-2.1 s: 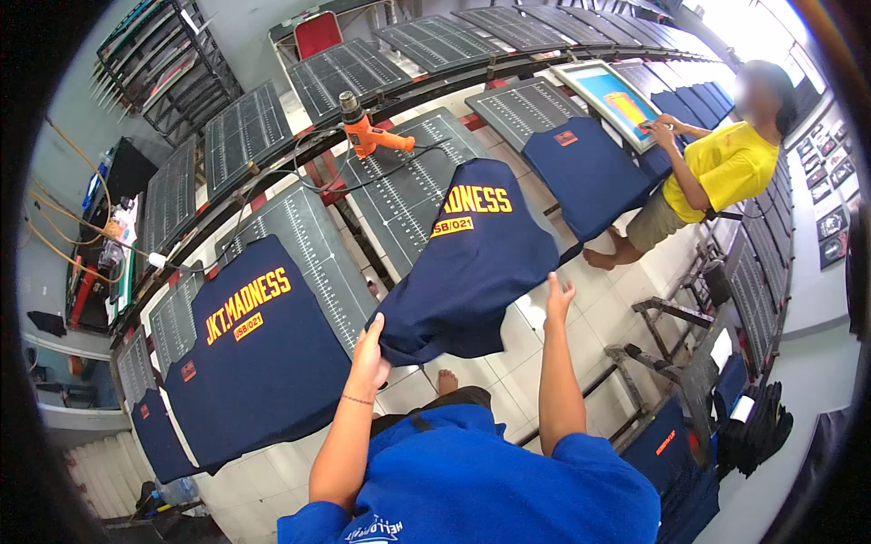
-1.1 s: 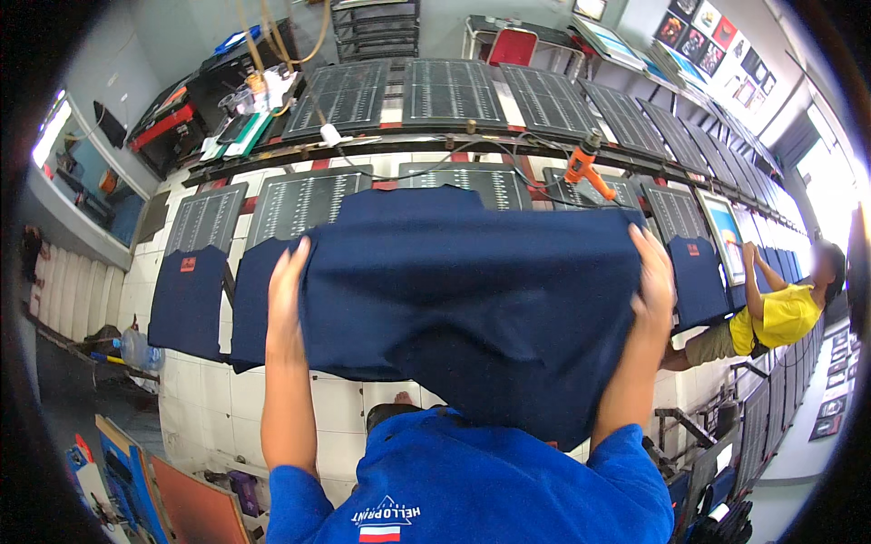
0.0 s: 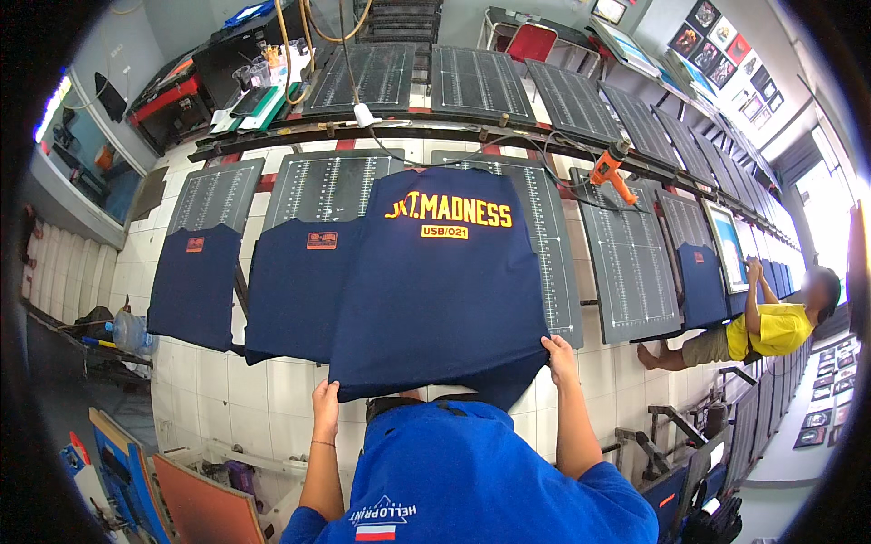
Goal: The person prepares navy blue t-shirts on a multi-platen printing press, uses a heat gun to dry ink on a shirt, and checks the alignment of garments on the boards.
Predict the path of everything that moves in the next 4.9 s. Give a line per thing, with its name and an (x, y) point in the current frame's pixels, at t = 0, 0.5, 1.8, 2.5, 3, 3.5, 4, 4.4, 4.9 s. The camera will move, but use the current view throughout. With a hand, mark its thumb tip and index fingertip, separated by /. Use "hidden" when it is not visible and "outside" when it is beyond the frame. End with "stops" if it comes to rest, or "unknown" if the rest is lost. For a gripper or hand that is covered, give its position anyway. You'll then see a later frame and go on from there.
navy printed sleeveless shirt: (442, 286) (448, 270) (448, 283) (591, 269) (579, 310) (567, 277) stops
navy printed sleeveless shirt: (299, 292) (299, 292) (299, 292) (299, 292) (299, 292) (299, 292) (325, 299) (331, 295) (559, 314)
left hand: (337, 383)/(343, 379) (358, 272)/(359, 266) (323, 346)/(325, 336) (531, 131)/(542, 134) (512, 349)/(510, 343) (449, 380)/(445, 374) (255, 364)/(252, 362) (260, 361)/(274, 351) (485, 361)/(499, 364)
right hand: (543, 336)/(540, 336) (540, 337)/(548, 338) (571, 335)/(560, 333) (742, 226)/(732, 222) (674, 324)/(667, 318) (639, 366)/(641, 364) (414, 394)/(412, 390) (268, 381)/(270, 362) (679, 327)/(669, 295)

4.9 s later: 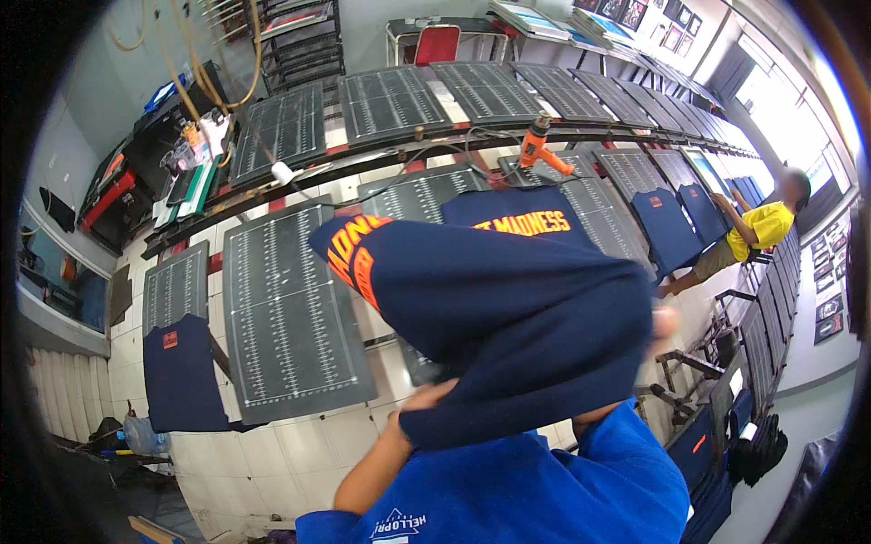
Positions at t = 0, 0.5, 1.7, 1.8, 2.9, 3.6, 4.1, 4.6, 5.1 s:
navy printed sleeveless shirt: (504, 320) (538, 254) (540, 272) (534, 275) (526, 256) (526, 256) (526, 256) (526, 256) hidden
navy printed sleeveless shirt: (182, 377) (182, 377) (182, 377) (182, 377) (173, 387) (231, 475) (537, 212) (610, 198) (544, 275)
left hand: (452, 381)/(469, 379) (420, 154)/(416, 141) (473, 373)/(461, 363) (469, 378)/(460, 370) (185, 438)/(190, 434) unknown
right hand: (620, 308)/(600, 277) (665, 167)/(657, 166) (627, 325)/(632, 325) (619, 328)/(625, 328) (230, 442)/(214, 416) (314, 416)/(290, 393) (684, 161)/(676, 147) (750, 212)/(747, 194) (643, 337)/(633, 322)

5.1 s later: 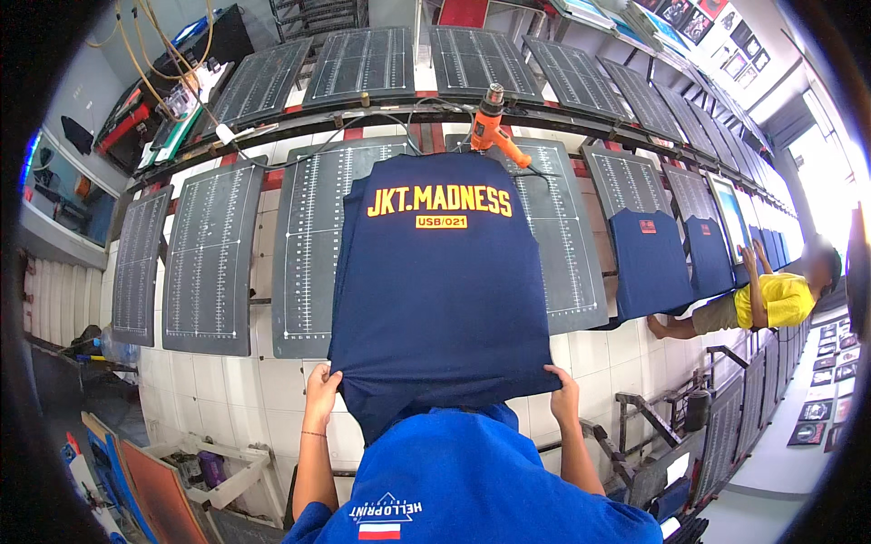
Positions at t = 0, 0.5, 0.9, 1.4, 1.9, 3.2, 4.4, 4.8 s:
navy printed sleeveless shirt: (442, 279) (442, 270) (447, 250) (434, 248) (443, 251) (442, 267) (439, 271) (438, 279)
left hand: (338, 371)/(337, 373) (343, 333)/(340, 331) (373, 197)/(361, 195) (347, 175)/(342, 172) (342, 287)/(334, 288) (335, 318)/(328, 319) (339, 335)/(339, 331) (331, 365)/(330, 364)
right hand: (557, 387)/(549, 366) (535, 355)/(539, 352) (508, 203)/(520, 197) (503, 180)/(514, 173) (537, 277)/(546, 276) (538, 301)/(550, 307) (533, 318)/(526, 313) (540, 334)/(539, 336)

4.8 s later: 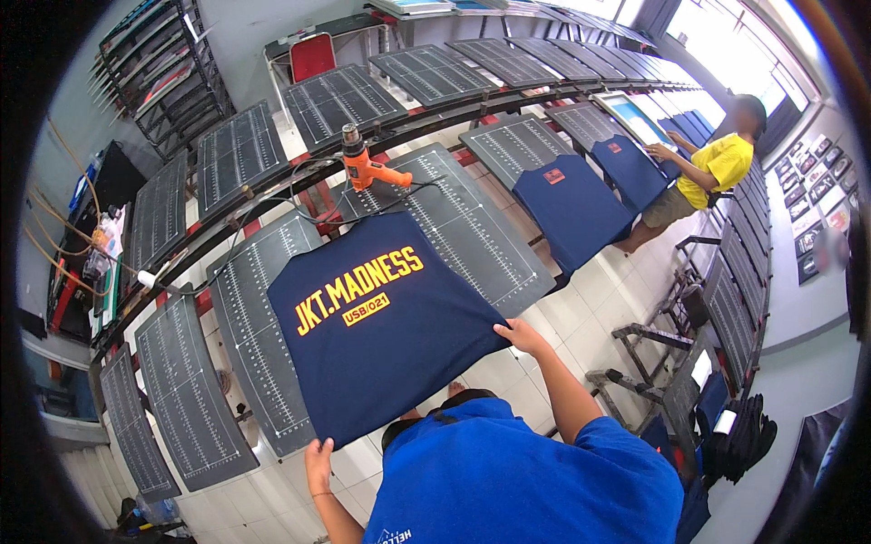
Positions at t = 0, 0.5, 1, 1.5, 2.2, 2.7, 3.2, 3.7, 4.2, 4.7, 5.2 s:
navy printed sleeveless shirt: (378, 326) (379, 306) stops
orange corded heat gun: (363, 166) (363, 166) (360, 166) (546, 89) (598, 149) (576, 139) (565, 138) (565, 143) (568, 145) stops
left hand: (330, 444)/(329, 444) (303, 339)/(314, 345) (299, 219)/(305, 220) (245, 155)/(255, 152) (512, 300)/(520, 307) (534, 326)/(547, 336) (512, 312)/(522, 326) (501, 320)/(522, 334) stops
right hand: (494, 328)/(497, 328) (451, 228)/(460, 216) (389, 179)/(376, 160) (549, 121)/(553, 95) (611, 175)/(599, 165) (591, 153)/(583, 158) (581, 153)/(574, 158) (581, 154)/(574, 159) (586, 160)/(577, 163) stops

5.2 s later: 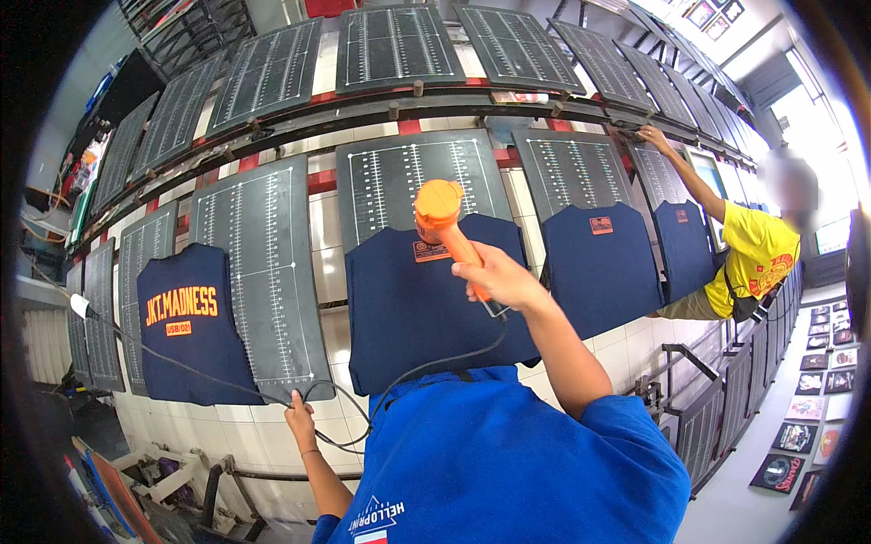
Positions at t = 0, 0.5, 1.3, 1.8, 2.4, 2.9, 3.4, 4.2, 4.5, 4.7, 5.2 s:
orange corded heat gun: (442, 222) (455, 227) (470, 228) (433, 219) (519, 217) (641, 204) (638, 210) (633, 206) (635, 208) (639, 208) (650, 212)
left hand: (293, 390)/(309, 414) (293, 390)/(310, 414) (293, 391)/(310, 414) (293, 389)/(309, 414) (287, 392)/(304, 414) (423, 392)/(429, 419) (481, 375)/(484, 400) (487, 368)/(486, 389) (492, 368)/(492, 390) (492, 368)/(492, 389) (491, 366)/(491, 383)
right hand: (457, 265)/(455, 262) (468, 266)/(464, 265) (482, 267)/(478, 262) (446, 260)/(442, 257) (536, 257)/(525, 256) (646, 228)/(636, 229) (651, 235)/(638, 235) (648, 232)/(634, 230) (648, 236)/(635, 232) (651, 236)/(639, 232) (659, 241)/(648, 238)

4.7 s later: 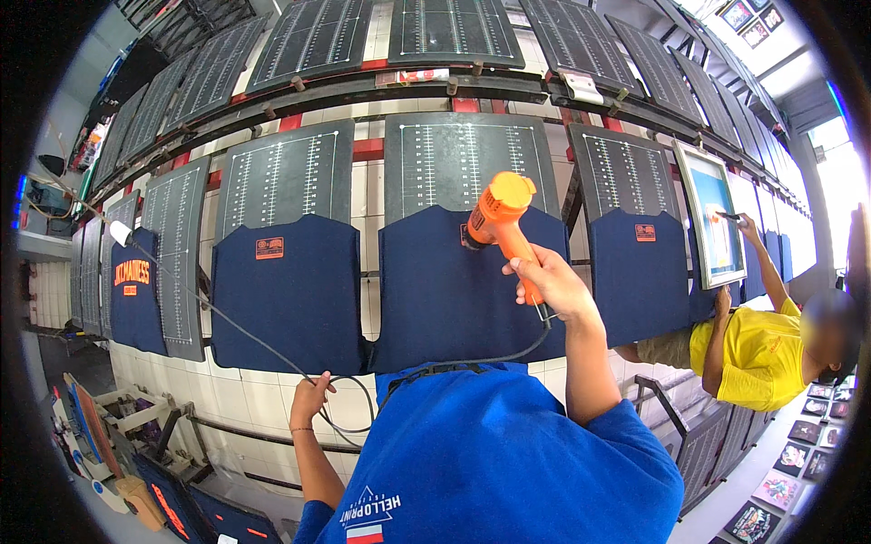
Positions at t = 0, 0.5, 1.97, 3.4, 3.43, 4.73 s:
orange corded heat gun: (504, 216) (525, 225) (475, 205) (518, 269) (518, 271) (690, 231)
left hand: (328, 372)/(331, 392) (329, 370)/(333, 386) (326, 377)/(324, 366) (317, 354)/(344, 380) (329, 358)/(352, 385) (601, 340)/(599, 371)
right hand: (510, 262)/(505, 252) (527, 271)/(523, 263) (472, 255)/(475, 253) (489, 334)/(491, 319) (488, 335)/(490, 321) (683, 265)/(680, 269)

